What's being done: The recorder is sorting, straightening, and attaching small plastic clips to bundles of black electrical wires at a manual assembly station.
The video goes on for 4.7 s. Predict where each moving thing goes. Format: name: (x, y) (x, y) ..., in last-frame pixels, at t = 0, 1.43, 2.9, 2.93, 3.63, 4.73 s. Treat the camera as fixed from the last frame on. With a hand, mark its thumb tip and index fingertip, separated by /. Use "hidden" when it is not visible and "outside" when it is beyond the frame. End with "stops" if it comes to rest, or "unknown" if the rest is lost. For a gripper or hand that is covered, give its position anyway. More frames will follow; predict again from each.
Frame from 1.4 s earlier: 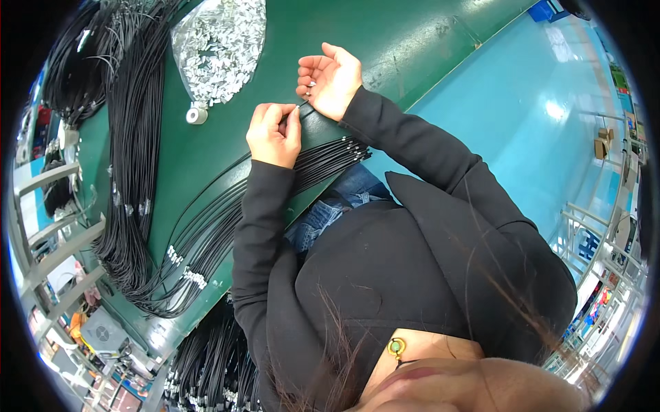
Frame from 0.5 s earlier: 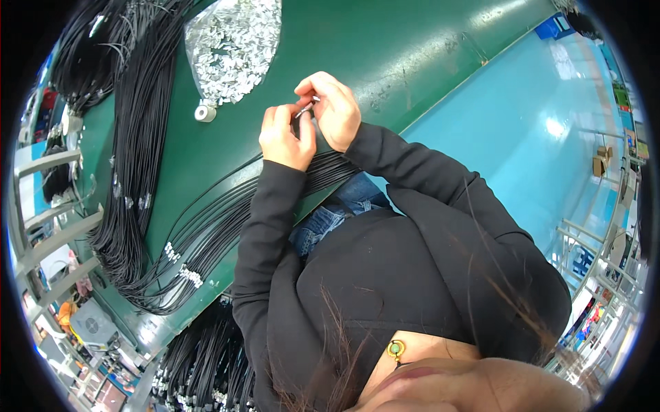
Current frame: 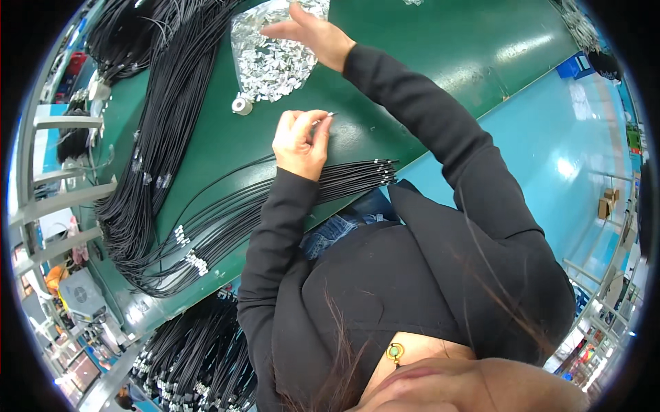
black wire bundle with white labels: (197, 263) (197, 263) (191, 252) (191, 252) (199, 226) (235, 195)
left hand: (326, 118)/(323, 114) (180, 234)/(174, 221) (198, 263)/(176, 244) (199, 262)/(176, 243) (209, 236)/(193, 228) (241, 201)/(221, 172)
right hand: (287, 7)/(268, 29) (349, 150)/(335, 129) (228, 236)/(212, 222) (226, 235)/(212, 222) (222, 196)/(217, 191) (248, 177)/(244, 169)

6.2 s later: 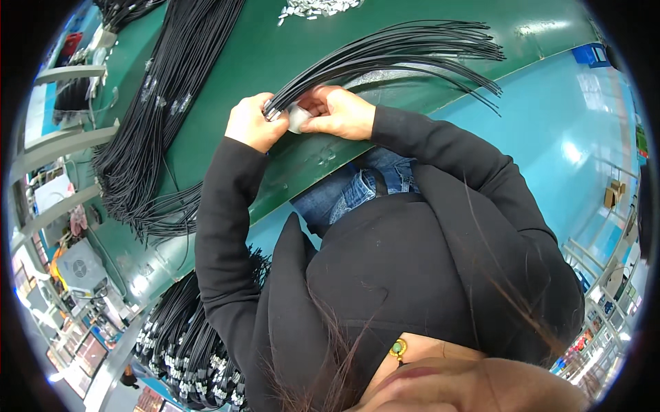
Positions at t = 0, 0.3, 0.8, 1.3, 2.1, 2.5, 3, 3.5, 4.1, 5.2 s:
black wire bundle with white labels: (272, 110) (266, 108) (277, 113) (273, 112) (277, 124) (291, 117) (264, 116) (272, 123) (290, 118) (263, 121)
small roll of clear wrapping film: (298, 118) (318, 118) (304, 117) (318, 128) (315, 122) (315, 113) (311, 122) (313, 128) (290, 94) (319, 120)
left hand: (282, 115)/(277, 114) (277, 111)/(271, 113) (291, 120)/(285, 116) (283, 116)/(276, 118) (293, 136)/(298, 111) (283, 126)/(280, 105) (281, 128)/(276, 94) (294, 132)/(298, 113) (286, 125)/(287, 112) (290, 126)/(284, 124)
right hand: (302, 128)/(291, 105) (311, 124)/(301, 108) (299, 123)/(286, 109) (304, 118)/(305, 132) (306, 107)/(299, 109) (309, 113)/(311, 127) (305, 109)/(295, 116) (302, 115)/(288, 112) (322, 104)/(303, 108) (308, 117)/(311, 118)

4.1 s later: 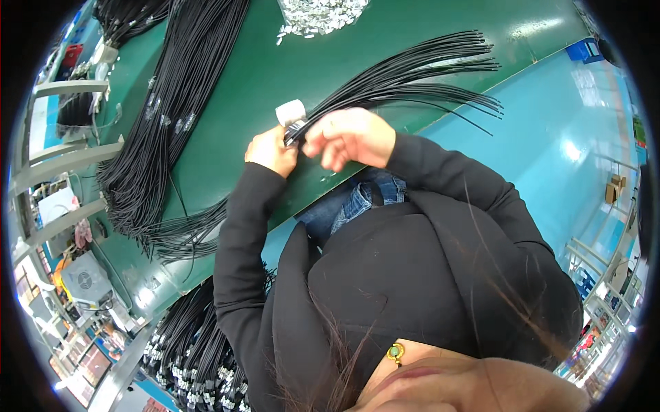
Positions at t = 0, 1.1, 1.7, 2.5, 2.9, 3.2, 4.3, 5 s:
black wire bundle with white labels: (292, 136) (266, 141) (290, 135) (295, 141) (291, 148) (281, 140) (326, 129) (308, 129)
small roll of clear wrapping film: (291, 112) (320, 138) (289, 107) (298, 124) (302, 120) (323, 150) (266, 109) (359, 140)
left hand: (288, 143)/(289, 130) (293, 145)/(287, 143) (293, 141)/(287, 130) (297, 143)/(290, 135) (305, 154)/(301, 151) (298, 148)/(292, 143) (324, 138)/(309, 142) (304, 113)/(301, 131)
right hand: (323, 123)/(304, 127) (310, 136)/(313, 136) (322, 132)/(315, 141) (314, 133)/(311, 144) (319, 133)/(305, 115) (312, 145)/(309, 147) (241, 92)/(252, 116) (348, 122)/(342, 144)

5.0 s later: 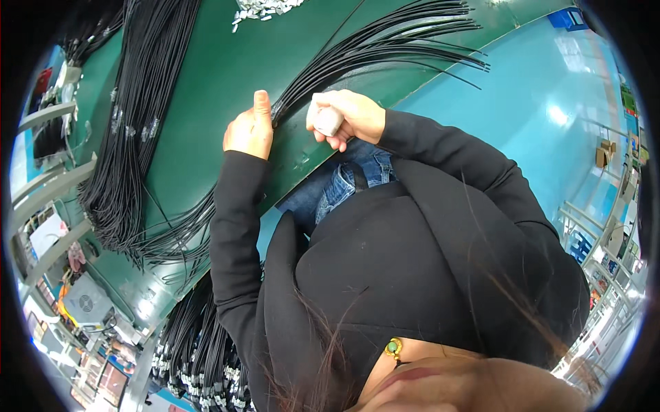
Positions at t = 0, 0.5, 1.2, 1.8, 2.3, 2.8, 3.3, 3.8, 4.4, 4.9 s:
black wire bundle with white labels: (274, 115) (254, 134) (258, 132) (252, 124) (257, 116) (268, 144) (240, 121) (251, 103) (261, 126) (257, 121)
small roll of clear wrapping film: (328, 121) (316, 141) (300, 171) (258, 173) (217, 141) (234, 150) (247, 159) (221, 130) (226, 136) (229, 137)
left hand: (268, 100)/(269, 119) (304, 141)/(300, 143) (245, 167)/(220, 160) (245, 176)/(240, 161) (244, 162)/(232, 153) (253, 190)/(251, 189) (234, 174)/(236, 168) (240, 143)/(224, 139) (243, 169)/(245, 174) (241, 167)/(241, 173)
right hand: (314, 104)/(311, 127) (299, 135)/(284, 124) (280, 158)/(288, 168) (237, 161)/(240, 166) (238, 162)/(231, 168) (241, 136)/(211, 129) (239, 152)/(234, 152) (249, 146)/(248, 149) (229, 122)/(203, 123) (235, 116)/(212, 124)

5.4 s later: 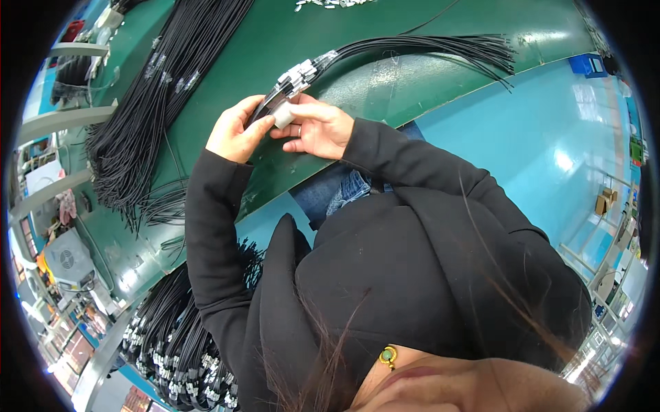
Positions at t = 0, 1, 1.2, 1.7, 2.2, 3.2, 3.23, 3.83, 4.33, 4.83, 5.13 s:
black wire bundle with white labels: (297, 77) (312, 95) (312, 94) (304, 82) (305, 84) (315, 100) (315, 100) (311, 102) (302, 98) outside (214, 397)
small roll of clear wrapping film: (284, 115) (270, 103) (265, 103) (282, 119) (297, 135) hidden hidden (264, 47) stops
left hand: (274, 121)/(275, 105) (275, 134)/(274, 141) (274, 137)/(277, 145) (271, 124)/(274, 130) (274, 125)/(274, 126) (292, 125)/(279, 132) (293, 122)/(280, 129) (290, 115)/(276, 128) (184, 193)/(181, 175) unknown
right hand: (292, 103)/(278, 102) (297, 86)/(274, 81) (287, 80)/(251, 85) (293, 111)/(275, 118) (291, 128)/(285, 135) (218, 76)/(229, 80) (215, 60)/(226, 59) (323, 85)/(327, 62) (395, 83)/(394, 59) (259, 295)/(237, 287) (266, 285)/(252, 280)

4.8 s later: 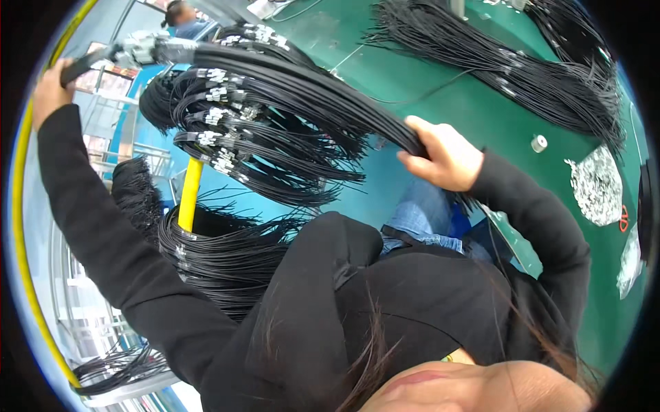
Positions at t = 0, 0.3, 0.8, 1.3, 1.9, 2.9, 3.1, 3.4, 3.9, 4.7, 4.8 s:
black wire bundle with white labels: (141, 48) (182, 106) (197, 142) (234, 115) stops
plain black wire bundle: hidden hidden hidden hidden (496, 64) outside (567, 101) (511, 181) (513, 171) (514, 198) (513, 199)
left hand: (61, 84)/(66, 59) (136, 127)/(141, 122) (175, 142)/(173, 137) (187, 95)/(186, 84) (490, 69)/(487, 57) (509, 13)/(506, 0) (503, 68)/(521, 57) (495, 166)/(509, 166) (500, 166)/(505, 160) (520, 192)/(512, 195) (518, 192)/(514, 196)
right hand: (404, 155)/(407, 136) (349, 166)/(352, 153) (328, 192)/(329, 178) (357, 197)/(359, 186) (487, 177)/(494, 180) unknown

